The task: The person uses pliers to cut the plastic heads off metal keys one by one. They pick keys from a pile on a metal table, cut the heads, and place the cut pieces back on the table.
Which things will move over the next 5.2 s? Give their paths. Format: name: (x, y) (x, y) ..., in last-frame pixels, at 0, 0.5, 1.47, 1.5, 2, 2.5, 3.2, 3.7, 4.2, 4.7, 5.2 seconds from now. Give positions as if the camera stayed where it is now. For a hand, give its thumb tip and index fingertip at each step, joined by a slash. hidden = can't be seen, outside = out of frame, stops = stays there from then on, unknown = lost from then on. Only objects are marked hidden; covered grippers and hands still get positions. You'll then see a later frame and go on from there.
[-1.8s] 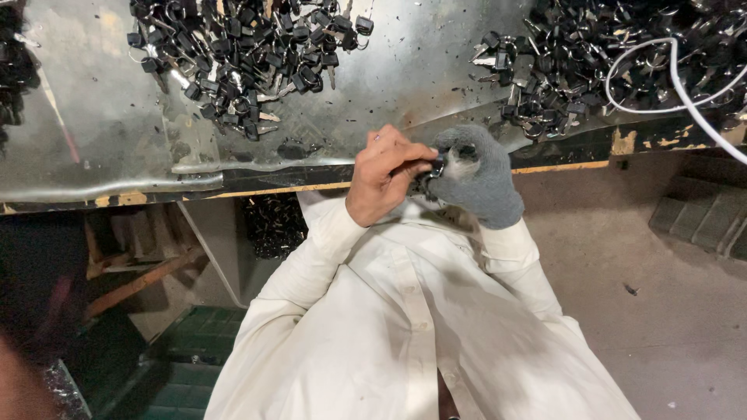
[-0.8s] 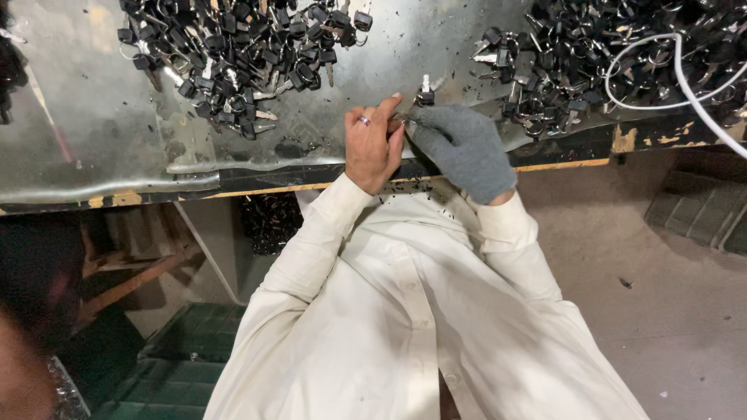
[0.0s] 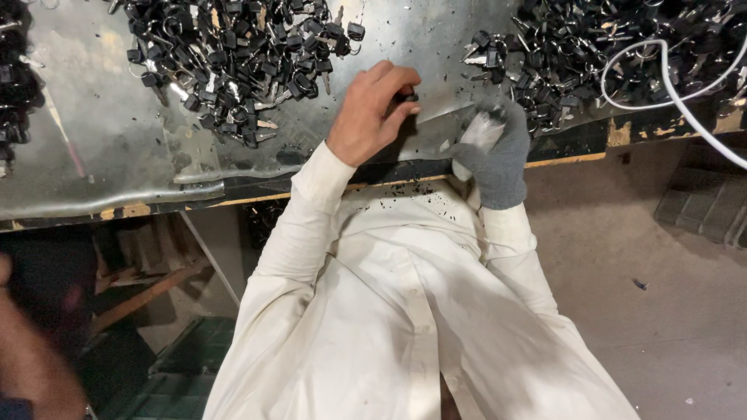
metal cutting tool with wrapped handle: (479, 138) (461, 140) (405, 133) (406, 130) (427, 135) (468, 141) (445, 145) (423, 137) (404, 134) (411, 134) (407, 146)
bunch of several black-headed keys: (407, 96) (422, 141) (401, 96) (403, 95) (401, 94) (409, 113) (420, 151) (384, 92) (387, 99) (392, 93) (386, 90)
left hand: (413, 109)/(413, 83) (407, 150)/(415, 133) (383, 129)/(387, 124) (384, 129)/(386, 125) (398, 126)/(382, 101) (411, 123)/(411, 92) (400, 155)/(425, 134) (389, 120)/(390, 108) (387, 130)/(392, 128) (385, 125)/(389, 117) (378, 129)/(379, 99)
right hand: (453, 147)/(486, 101) (427, 144)/(453, 103) (405, 136)/(403, 112) (406, 134)/(404, 110) (418, 145)/(432, 108) (438, 149)/(475, 99) (415, 156)/(426, 94) (413, 140)/(428, 108) (404, 138)/(403, 123) (402, 136)/(407, 116) (402, 150)/(400, 129)

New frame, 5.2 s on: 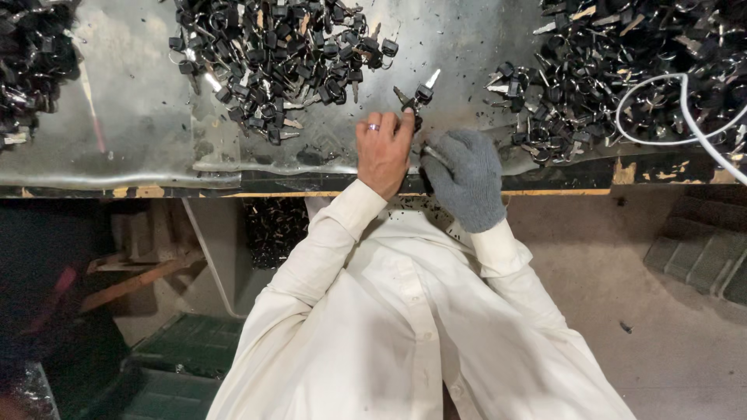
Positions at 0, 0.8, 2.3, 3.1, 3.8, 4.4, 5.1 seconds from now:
metal cutting tool with wrapped handle: (435, 155) (482, 160) (451, 145) (433, 139) (429, 144) (423, 147) (424, 170)
pair of black-headed keys on a ring: hidden (421, 143) (427, 115) (430, 114) (430, 115) (428, 120) (422, 117)
left hand: (404, 137)/(410, 109) (398, 150)/(404, 118) (413, 137)/(423, 126) (411, 141)/(422, 135) (416, 139)/(425, 129) (402, 141)/(419, 118) (401, 135)/(390, 96)
right hand: (430, 158)/(432, 138) (495, 139)/(485, 112) (442, 148)/(457, 123) (434, 143)/(434, 129) (431, 143)/(433, 135) (429, 154)/(427, 133) (425, 179)/(426, 156)

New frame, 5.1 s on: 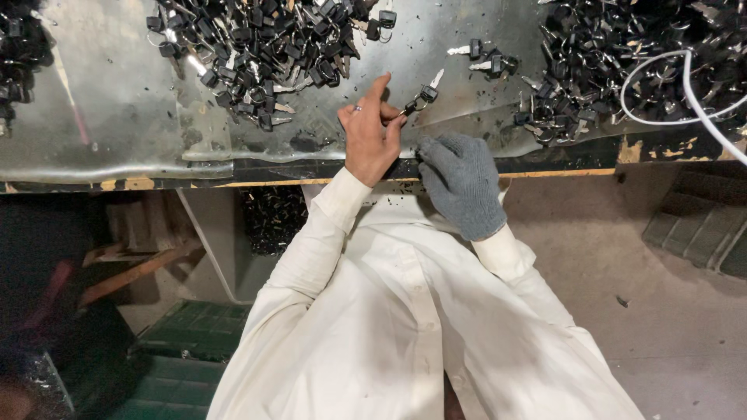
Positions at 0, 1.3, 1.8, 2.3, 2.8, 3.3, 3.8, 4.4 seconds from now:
metal cutting tool with wrapped handle: (424, 157) (455, 147) (449, 131) (423, 125) (441, 125) (436, 130) (427, 131) (439, 149)
pair of black-headed keys on a ring: (420, 100) (423, 165) (436, 96) (431, 94) (435, 97) (437, 97) (433, 96) (426, 101)
left hand: (398, 120)/(386, 79) (432, 173)/(427, 158) (424, 117)/(420, 111) (408, 127)/(415, 120) (420, 118)/(422, 114) (417, 127)/(428, 113) (411, 129)/(425, 108) (407, 122)/(393, 82)
right hand: (425, 167)/(426, 143) (440, 144)/(452, 99) (444, 131)/(457, 103) (426, 133)/(428, 108) (432, 129)/(432, 106) (432, 130)/(434, 118) (430, 134)/(432, 114) (434, 153)/(443, 128)

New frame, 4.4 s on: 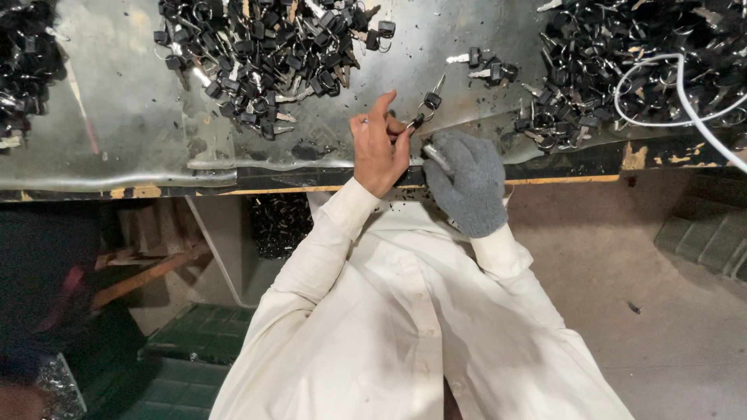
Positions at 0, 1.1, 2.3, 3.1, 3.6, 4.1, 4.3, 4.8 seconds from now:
metal cutting tool with wrapped handle: (437, 157) (500, 148) (440, 139) (450, 146) (473, 161) (437, 146) (435, 136) (440, 137)
pair of black-headed keys on a ring: (426, 110) (362, 77) stops
pair of black-headed keys on a ring: (472, 57) (441, 68) (429, 117) (418, 117) (432, 167) (422, 104) (426, 108) (423, 102)
left hand: (407, 130)/(392, 92) (436, 77)/(444, 60) (410, 138)/(419, 125) (409, 135)/(422, 116) (433, 177)/(435, 163) (413, 124)/(407, 107) (405, 127)/(410, 119) (405, 120)/(402, 105)
right hand: (432, 161)/(440, 137) (478, 157)/(500, 108) (431, 140)/(435, 119) (435, 155)/(448, 116) (452, 162)/(471, 117) (437, 156)/(446, 127) (433, 138)/(444, 113) (428, 133)/(432, 110)

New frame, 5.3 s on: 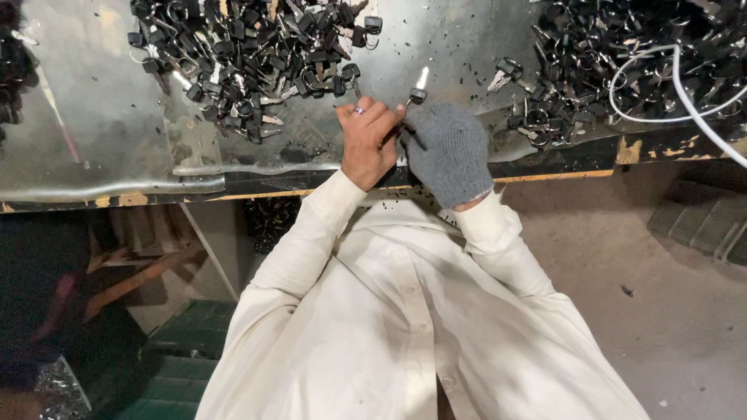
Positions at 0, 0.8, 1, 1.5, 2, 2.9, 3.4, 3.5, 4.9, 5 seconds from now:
metal cutting tool with wrapped handle: (411, 133) (419, 126) (424, 132) (422, 127) (414, 145) (459, 137) (516, 137) (514, 140) (421, 132) (432, 128)
pair of black-headed keys on a ring: (416, 99) (414, 92) (416, 98) (414, 95) (387, 115) (351, 67) (332, 50) stops
pair of black-headed keys on a ring: (507, 72) (507, 72) (507, 72) (507, 72) (507, 72) (507, 72) (526, 58) (500, 72) (423, 103) (425, 105)
left hand: (390, 122)/(403, 112) (404, 121)/(399, 88) (410, 131)/(404, 103) (405, 135)/(399, 106) (387, 132)/(374, 104) (380, 97)/(386, 88) (518, 64)/(533, 45) (488, 64)/(502, 44) (402, 129)/(411, 121) (407, 119)/(412, 112)
right hand: (409, 129)/(408, 116) (419, 134)/(421, 108) (421, 133)/(421, 114) (419, 128)/(419, 114) (411, 148)/(414, 127) (452, 146)/(470, 104) (487, 142)/(524, 111) (486, 139)/(522, 111) (424, 136)/(423, 112) (429, 128)/(431, 105)

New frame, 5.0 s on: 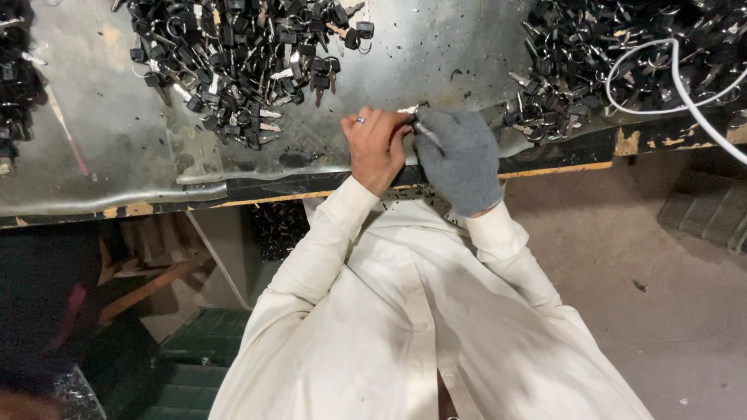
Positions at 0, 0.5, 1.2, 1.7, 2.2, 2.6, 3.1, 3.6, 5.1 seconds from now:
metal cutting tool with wrapped handle: (426, 134) (433, 138) (449, 142) (426, 137) (420, 130) (435, 141) (415, 134) (415, 148) (425, 133)
pair of black-headed keys on a ring: (417, 112) (416, 112) (436, 98) (432, 102) (425, 103) (422, 104) (423, 103) (402, 111) (411, 103)
left hand: (402, 126)/(406, 119) (406, 125)/(407, 102) (418, 120)/(419, 107) (408, 127)/(417, 117) (397, 125)/(411, 110) (400, 121)/(405, 105) (402, 132)/(397, 101) (392, 128)/(386, 102) (391, 126)/(394, 116)
right hand: (423, 135)/(424, 112) (426, 146)/(435, 116) (436, 146)/(453, 118) (429, 139)/(427, 126) (422, 144)/(421, 121) (428, 140)/(431, 123) (416, 140)/(417, 118) (411, 154)/(414, 133) (419, 137)/(426, 113)

